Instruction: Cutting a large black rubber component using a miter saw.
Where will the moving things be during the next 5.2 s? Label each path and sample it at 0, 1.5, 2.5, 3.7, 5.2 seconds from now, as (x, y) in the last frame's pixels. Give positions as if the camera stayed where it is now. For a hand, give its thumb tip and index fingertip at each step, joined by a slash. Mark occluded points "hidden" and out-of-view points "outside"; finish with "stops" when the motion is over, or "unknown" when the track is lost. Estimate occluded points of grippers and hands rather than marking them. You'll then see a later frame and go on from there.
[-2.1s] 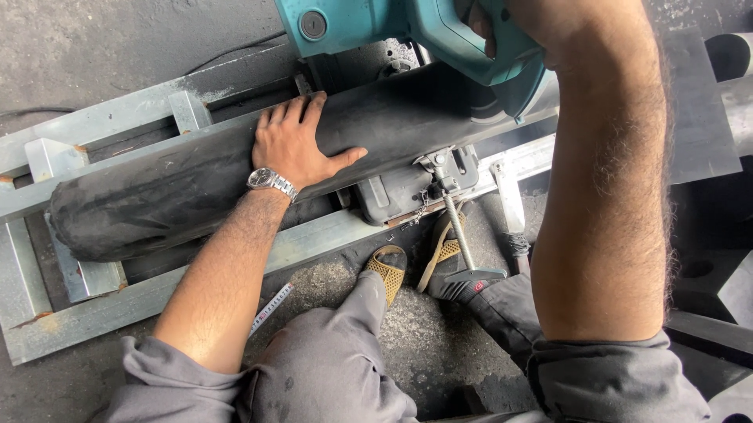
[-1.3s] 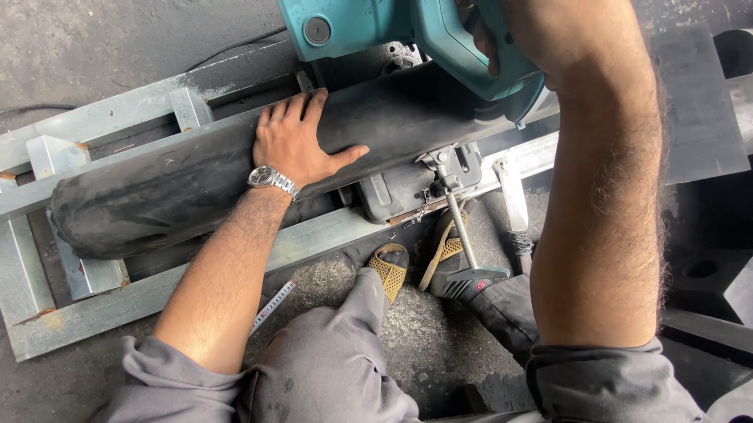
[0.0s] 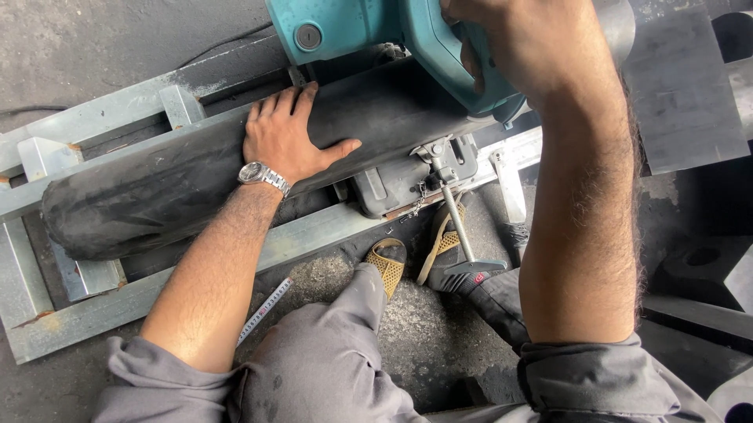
teal miter saw head with blade: (447, 49) (442, 59) (440, 63) (441, 73) hidden
right hand: (459, 6)/(456, 5) (452, 25)/(460, 14) (445, 45)/outside (445, 66)/(461, 3) unknown

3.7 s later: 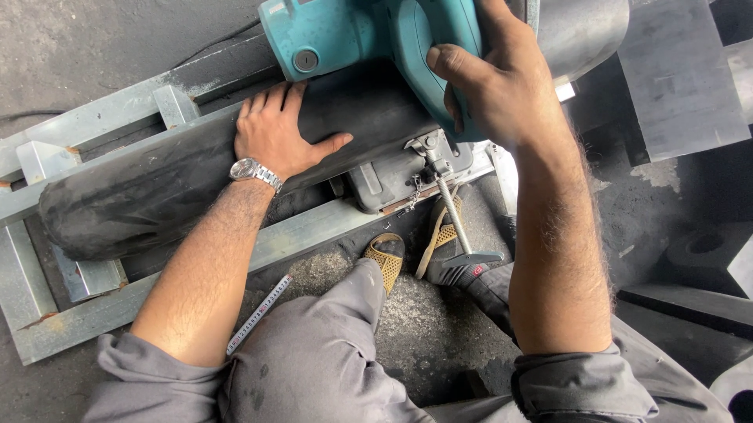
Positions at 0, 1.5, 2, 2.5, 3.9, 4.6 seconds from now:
teal miter saw head with blade: (429, 65) hidden hidden outside stops
left hand: (347, 142)/(299, 81) (342, 134)/(292, 75) (331, 123)/(291, 84) (314, 109)/(286, 128) (308, 105)/(293, 67) (307, 105)/(289, 79)

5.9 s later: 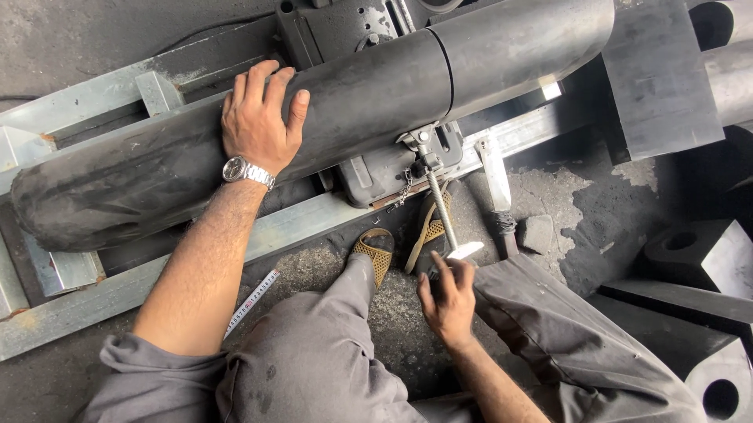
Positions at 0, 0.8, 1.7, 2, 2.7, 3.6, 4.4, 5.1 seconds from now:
left hand: (307, 91)/(290, 71) (309, 88)/(290, 68) (307, 87)/(289, 69) (307, 88)/(289, 70) (306, 89)/(289, 77) (313, 91)/(292, 81) (314, 90)/(292, 78) (329, 118)/(301, 80)
right hand: (428, 272)/(440, 252) (461, 254)/(464, 247) (485, 265)/(462, 251) (467, 261)/(424, 269) (457, 251)/(466, 233) (444, 172)/(432, 187) (433, 198)/(443, 203) (429, 204)/(443, 209)

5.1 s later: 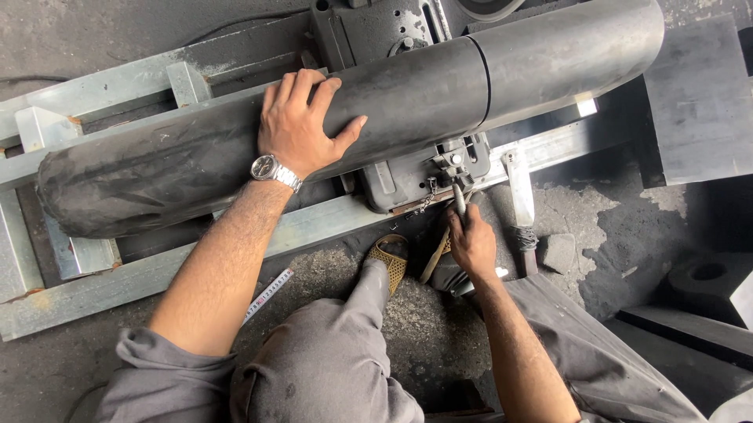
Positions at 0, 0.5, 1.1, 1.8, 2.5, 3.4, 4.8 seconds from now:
left hand: (360, 120)/(335, 81) (361, 122)/(335, 81) (352, 122)/(337, 90) (345, 129)/(338, 105) (345, 128)/(345, 106) (358, 137)/(358, 100) (366, 137)/(357, 97)

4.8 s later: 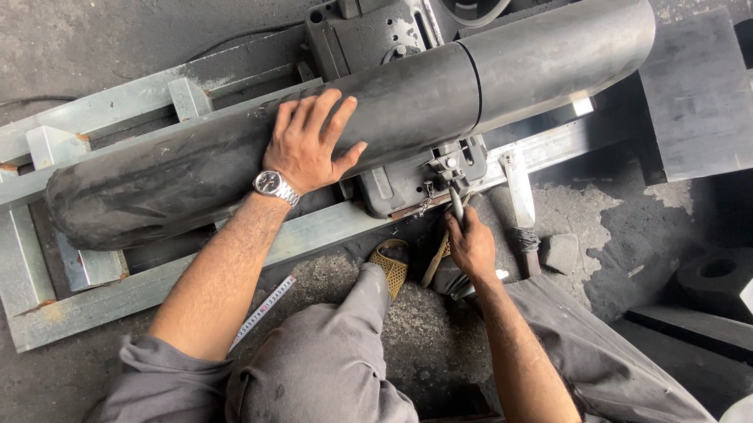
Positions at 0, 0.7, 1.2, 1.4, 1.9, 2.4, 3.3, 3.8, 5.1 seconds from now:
left hand: (362, 145)/(351, 106) (342, 214)/(354, 215) (335, 201)/(340, 191) (350, 204)/(352, 192) (397, 235)/(387, 195) (408, 245)/(396, 211) (412, 224)/(389, 217) (395, 195)/(380, 179) (377, 159)/(360, 112)

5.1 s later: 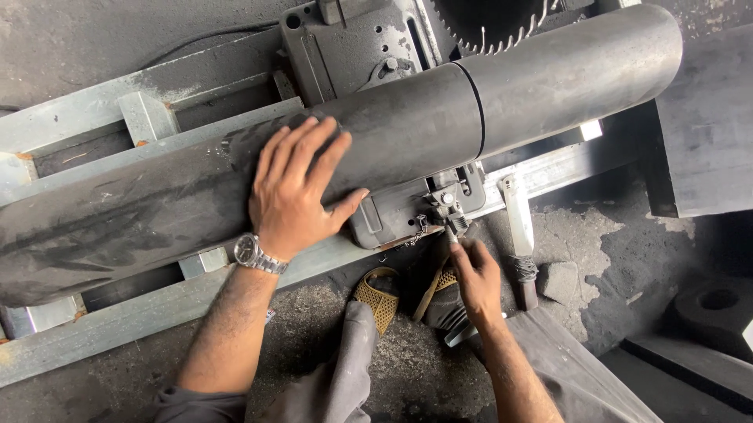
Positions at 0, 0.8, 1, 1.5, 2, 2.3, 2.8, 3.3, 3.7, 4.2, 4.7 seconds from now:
long black rubber component: (329, 150) (331, 169) (323, 167) (325, 165) (327, 152) (326, 156) (316, 154) (334, 146) (341, 140) (340, 139) (329, 147)
left hand: (364, 197)/(345, 144) (231, 218)/(251, 191) (224, 215)/(247, 186) (201, 224)/(233, 182) (194, 207)/(228, 174) (210, 227)/(264, 198) (210, 244)/(261, 223) outside (14, 233)/(9, 237) (18, 234)/(7, 236) (126, 201)/(75, 177)
right hand: (457, 246)/(457, 247) (527, 128)/(507, 112) (534, 111)/(507, 94) (554, 97)/(516, 79) (593, 96)/(540, 79) (601, 99)/(543, 88) (570, 126)/(516, 141) (364, 225)/(398, 193) (352, 183)/(384, 182) (352, 185)/(384, 184) (493, 246)/(500, 250)

